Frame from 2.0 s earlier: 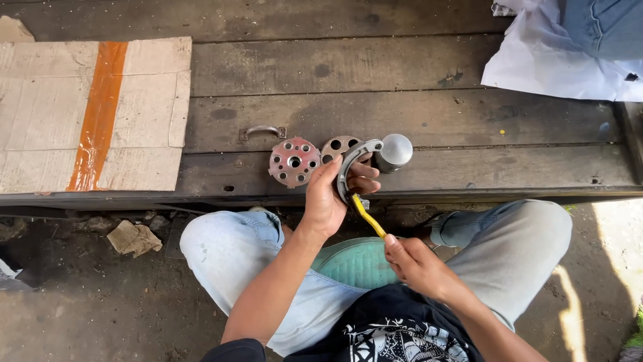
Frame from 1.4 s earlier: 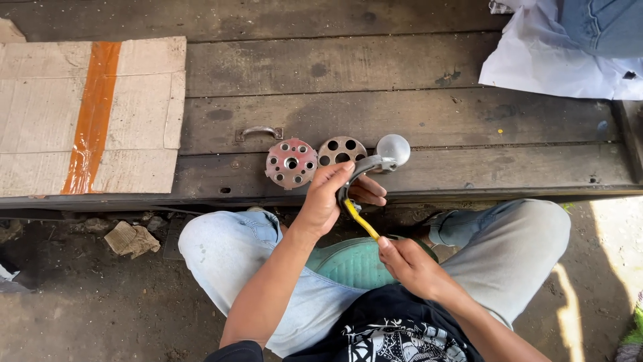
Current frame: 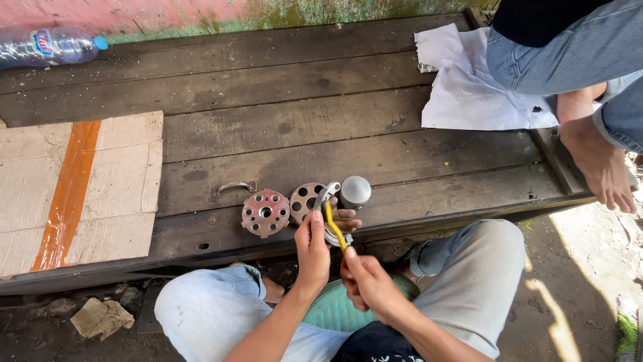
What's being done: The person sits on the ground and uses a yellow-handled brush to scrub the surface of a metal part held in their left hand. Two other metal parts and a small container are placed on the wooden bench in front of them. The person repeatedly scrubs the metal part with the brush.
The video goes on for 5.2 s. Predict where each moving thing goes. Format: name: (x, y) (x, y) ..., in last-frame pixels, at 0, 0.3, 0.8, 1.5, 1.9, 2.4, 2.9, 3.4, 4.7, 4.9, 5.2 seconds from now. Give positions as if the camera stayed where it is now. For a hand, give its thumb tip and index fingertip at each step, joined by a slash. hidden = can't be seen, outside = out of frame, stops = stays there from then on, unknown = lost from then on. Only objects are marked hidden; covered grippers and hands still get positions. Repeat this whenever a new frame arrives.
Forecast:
yellow-handled brush: (339, 233) (339, 229) (331, 234) (338, 228) (329, 239) (334, 232) (339, 227) (338, 229) (341, 248) (344, 232) (346, 237)
left hand: (317, 213)/(338, 203) (316, 212)/(339, 207) (311, 211)/(334, 206) (317, 214)/(338, 207) (306, 211)/(328, 205) (315, 213)/(336, 207) (319, 214)/(343, 210) (317, 214)/(337, 208) (320, 215)/(339, 211) (324, 217)/(344, 213) (327, 218)/(347, 212)
right hand: (349, 247)/(353, 277) (350, 243)/(353, 273) (344, 253)/(351, 282) (347, 240)/(354, 269) (341, 257)/(351, 285) (347, 251)/(350, 280) (350, 242)/(358, 270) (349, 245)/(354, 273) (353, 265)/(356, 294) (354, 248)/(363, 277) (356, 253)/(362, 281)

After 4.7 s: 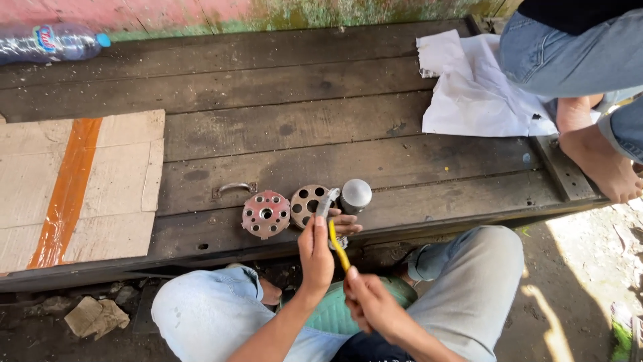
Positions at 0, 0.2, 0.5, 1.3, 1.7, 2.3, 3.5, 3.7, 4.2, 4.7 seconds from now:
yellow-handled brush: (340, 251) (343, 236) (345, 240) (332, 241) (329, 250) (329, 250) (330, 242) (332, 247) stops
curved metal brake shoe: (323, 214) (326, 217) (329, 217) (315, 214) (315, 215) (314, 214) (305, 213) (306, 216) (315, 220) (313, 220)
left hand: (320, 219)/(339, 214) (324, 220)/(344, 216) (327, 221)/(347, 216) (314, 220)/(334, 213) (312, 220)/(331, 212) (311, 221)/(331, 212) (306, 217)/(320, 214) (305, 219)/(325, 214) (313, 223)/(332, 219) (311, 223)/(331, 217)
right hand: (352, 269)/(354, 297) (353, 252)/(361, 280) (355, 256)/(360, 285) (345, 256)/(352, 285) (345, 265)/(349, 295) (343, 266)/(350, 296) (345, 256)/(348, 287) (343, 261)/(347, 293) (347, 261)/(358, 289) (346, 263)/(354, 290)

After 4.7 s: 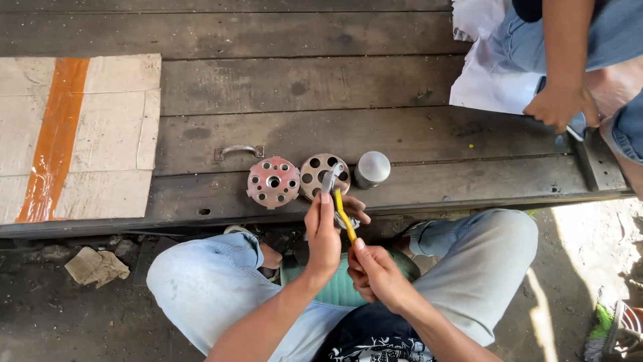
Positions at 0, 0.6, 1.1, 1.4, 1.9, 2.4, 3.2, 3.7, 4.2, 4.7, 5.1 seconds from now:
left hand: (326, 196)/(347, 190) (319, 191)/(341, 187) (319, 191)/(343, 183) (314, 189)/(340, 183) (324, 192)/(349, 187) stops

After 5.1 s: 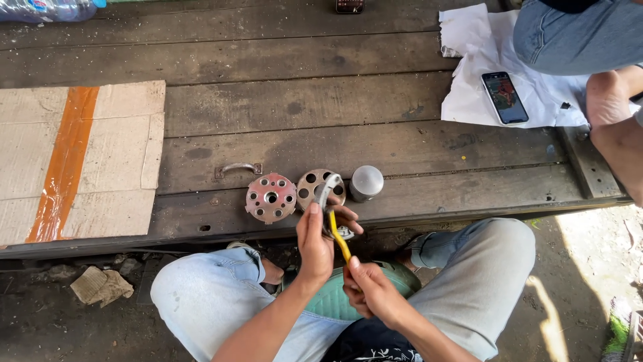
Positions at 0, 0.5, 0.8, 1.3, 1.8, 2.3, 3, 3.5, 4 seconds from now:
yellow-handled brush: (341, 242) (339, 242) (338, 245) (345, 235) (347, 226) (346, 232) (344, 237) (349, 228) (342, 237)
left hand: (314, 206)/(340, 205) (315, 206)/(339, 208) (314, 207)/(339, 209) (323, 212)/(347, 212) (326, 212)/(350, 214) (325, 214)/(350, 216) (323, 213)/(345, 212) (325, 210)/(348, 212) (318, 208)/(341, 208)
right hand: (353, 256)/(360, 285) (352, 257)/(360, 287) (351, 261)/(358, 291) (357, 252)/(361, 281) (358, 243)/(364, 273) (358, 250)/(362, 280) (356, 257)/(360, 287) (359, 243)/(365, 273) (353, 253)/(360, 282)

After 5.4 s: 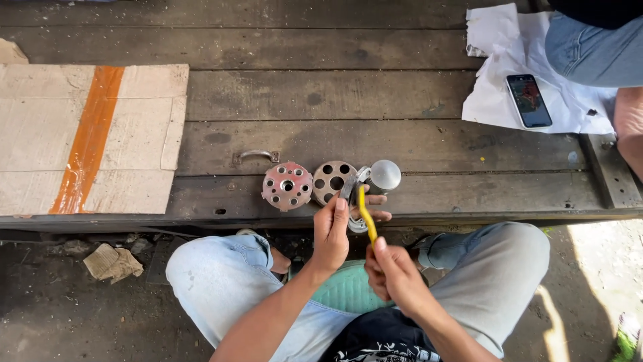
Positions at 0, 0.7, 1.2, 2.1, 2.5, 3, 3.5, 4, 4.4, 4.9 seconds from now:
yellow-handled brush: (368, 218) (358, 223) (357, 216) (355, 238) (350, 242) (361, 244) (361, 229) (360, 221) (359, 223) (357, 227)
left hand: (343, 200)/(369, 191) (335, 197)/(363, 180) (334, 195)/(362, 182) (346, 191)/(376, 199) (337, 188)/(366, 198) (347, 191)/(374, 202) (343, 187)/(375, 195) (340, 192)/(370, 193) (337, 189)/(364, 188) (338, 195)/(362, 192)
right hand: (378, 239)/(384, 268) (370, 241)/(376, 275) (369, 230)/(377, 262) (370, 251)/(387, 277) (368, 257)/(388, 289) (378, 258)/(401, 286) (372, 243)/(384, 271) (369, 236)/(372, 268) stops

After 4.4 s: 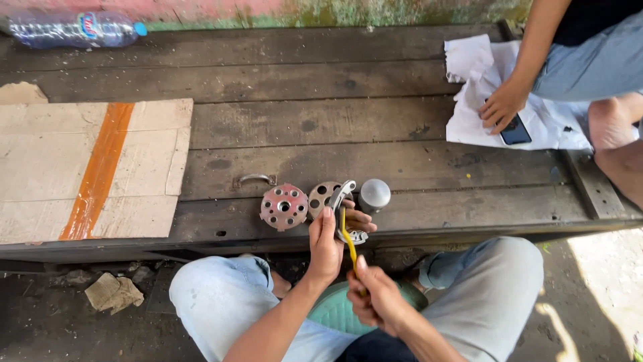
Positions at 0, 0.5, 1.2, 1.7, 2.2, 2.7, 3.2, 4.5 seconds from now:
yellow-handled brush: (350, 240) (348, 245) (347, 241) (345, 248) (347, 235) (351, 225) (352, 227) (348, 249)
left hand: (327, 208)/(353, 206) (328, 213)/(351, 210) (322, 206)/(353, 206) (322, 208)/(349, 203) (325, 209)/(352, 203) (329, 210)/(354, 203) (328, 212)/(332, 232) (320, 210)/(348, 197)
right hand: (358, 255)/(362, 289) (359, 255)/(362, 289) (357, 255)/(362, 287) (352, 261)/(360, 295) (356, 252)/(359, 286) (359, 240)/(365, 273) (361, 246)/(370, 277) (360, 263)/(370, 295)

